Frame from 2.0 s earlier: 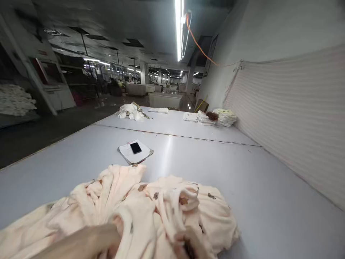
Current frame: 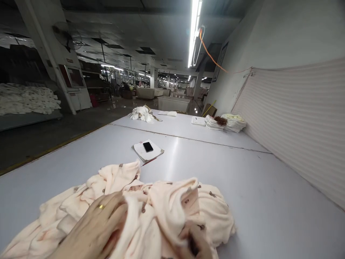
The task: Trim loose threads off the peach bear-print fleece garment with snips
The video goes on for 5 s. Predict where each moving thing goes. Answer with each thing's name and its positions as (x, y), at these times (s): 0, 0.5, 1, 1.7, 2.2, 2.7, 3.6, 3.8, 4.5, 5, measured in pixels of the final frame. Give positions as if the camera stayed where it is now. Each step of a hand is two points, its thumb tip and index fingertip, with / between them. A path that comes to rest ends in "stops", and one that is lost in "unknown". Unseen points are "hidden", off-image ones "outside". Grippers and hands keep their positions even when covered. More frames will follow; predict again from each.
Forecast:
peach bear-print fleece garment: (139, 214) (143, 211) (148, 207) (150, 203) (155, 212) (191, 228) (180, 216) (182, 216) stops
black thread snips: (192, 246) (211, 245) (214, 221) (206, 234) (233, 210) (238, 216) (249, 232) (248, 231) (244, 237) (239, 235)
left hand: (113, 225)/(122, 220) (180, 258)/(181, 245) (176, 253)/(180, 249) (178, 235)/(179, 237) (187, 234)/(181, 227) outside/(236, 251) (228, 236)/(229, 231) (232, 233)/(234, 227) (231, 220)/(226, 224) (231, 223)/(227, 226)
right hand: (182, 237)/(185, 237) (198, 233)/(198, 235) (206, 216)/(205, 215) (198, 221)/(196, 221) (230, 208)/(227, 206) unknown

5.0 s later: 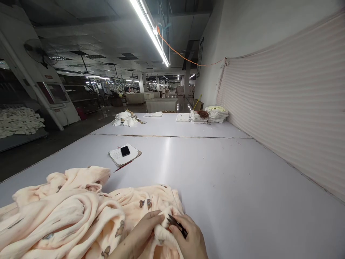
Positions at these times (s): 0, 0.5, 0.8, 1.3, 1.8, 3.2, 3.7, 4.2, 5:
peach bear-print fleece garment: (112, 218) (111, 218) (111, 218) (109, 219) (108, 220) hidden (107, 217) (113, 206) (115, 203)
black thread snips: (178, 226) (186, 223) (172, 227) (163, 233) (160, 231) hidden (172, 220) (176, 205) hidden
left hand: (166, 216)/(165, 219) (163, 221)/(165, 223) (148, 224)/(151, 220) (150, 224)/(147, 221) (151, 229)/(146, 227) unknown
right hand: (173, 224)/(170, 218) (178, 218)/(174, 214) (168, 224)/(164, 215) (160, 237)/(155, 222) (157, 232)/(152, 223) unknown

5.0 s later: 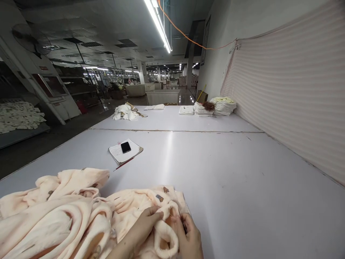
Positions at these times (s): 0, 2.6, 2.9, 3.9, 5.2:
peach bear-print fleece garment: (111, 219) (105, 225) (104, 226) (93, 242) (113, 216)
black thread snips: hidden hidden (163, 237) (169, 253) (192, 208)
left hand: (166, 214)/(165, 218) (148, 217)/(147, 210) (147, 222)/(146, 214) (139, 241)/(139, 230) unknown

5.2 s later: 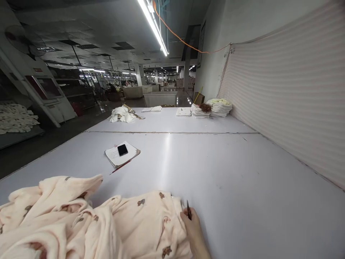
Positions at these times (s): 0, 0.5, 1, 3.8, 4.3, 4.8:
peach bear-print fleece garment: (108, 223) (102, 230) (100, 231) outside outside outside
black thread snips: (189, 212) (175, 240) (170, 242) (170, 250) (177, 208) outside
right hand: (181, 212)/(183, 213) (167, 236)/(168, 231) (164, 242)/(162, 230) (166, 247)/(166, 241) (166, 211)/(171, 209) outside

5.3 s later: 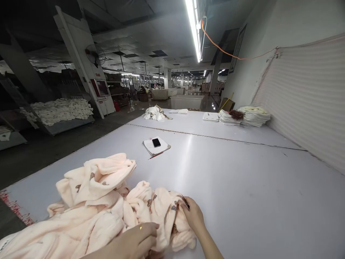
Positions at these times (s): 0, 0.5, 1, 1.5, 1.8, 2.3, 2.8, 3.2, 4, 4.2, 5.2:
peach bear-print fleece garment: (113, 212) (120, 211) (122, 206) (123, 205) (122, 206) (124, 203) (126, 204) (128, 203) (127, 203) (127, 203) (130, 198)
black thread snips: (186, 203) (191, 198) (187, 200) (182, 205) (187, 204) (179, 207) (175, 217) (180, 217) (201, 217) (200, 221) (185, 218)
left hand: (149, 248)/(161, 243) (175, 216)/(177, 206) (171, 204)/(176, 202) (168, 203)/(173, 201) (157, 206)/(162, 199) (163, 201)/(163, 201) (171, 206)/(169, 203) (169, 205)/(168, 201) (153, 206)/(156, 187) (169, 233)/(182, 212) (167, 209)/(172, 197)
right hand: (184, 202)/(183, 198) (187, 197)/(187, 198) (181, 199)/(177, 199) (177, 203)/(172, 201) (182, 203)/(179, 197) (177, 203)/(174, 200) (168, 214)/(165, 212) (176, 215)/(175, 209) (192, 215)/(196, 220) (190, 217)/(191, 225) (182, 212)/(177, 209)

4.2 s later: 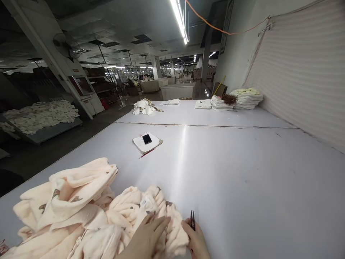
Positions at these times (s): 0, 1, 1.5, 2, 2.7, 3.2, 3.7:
black thread snips: (192, 222) (171, 229) (173, 213) (171, 223) (161, 224) (180, 224) (177, 234)
left hand: (157, 243)/(172, 217) (150, 220)/(157, 204) (150, 215)/(155, 209) (151, 216)/(157, 211) (149, 215)/(146, 217) (145, 214)/(157, 215) (158, 229)/(156, 212)
right hand: (182, 220)/(184, 226) (167, 222)/(162, 219) (168, 214)/(168, 213) (166, 223)/(163, 215) (159, 226)/(155, 215) (172, 223)/(174, 229) (168, 233)/(169, 231)

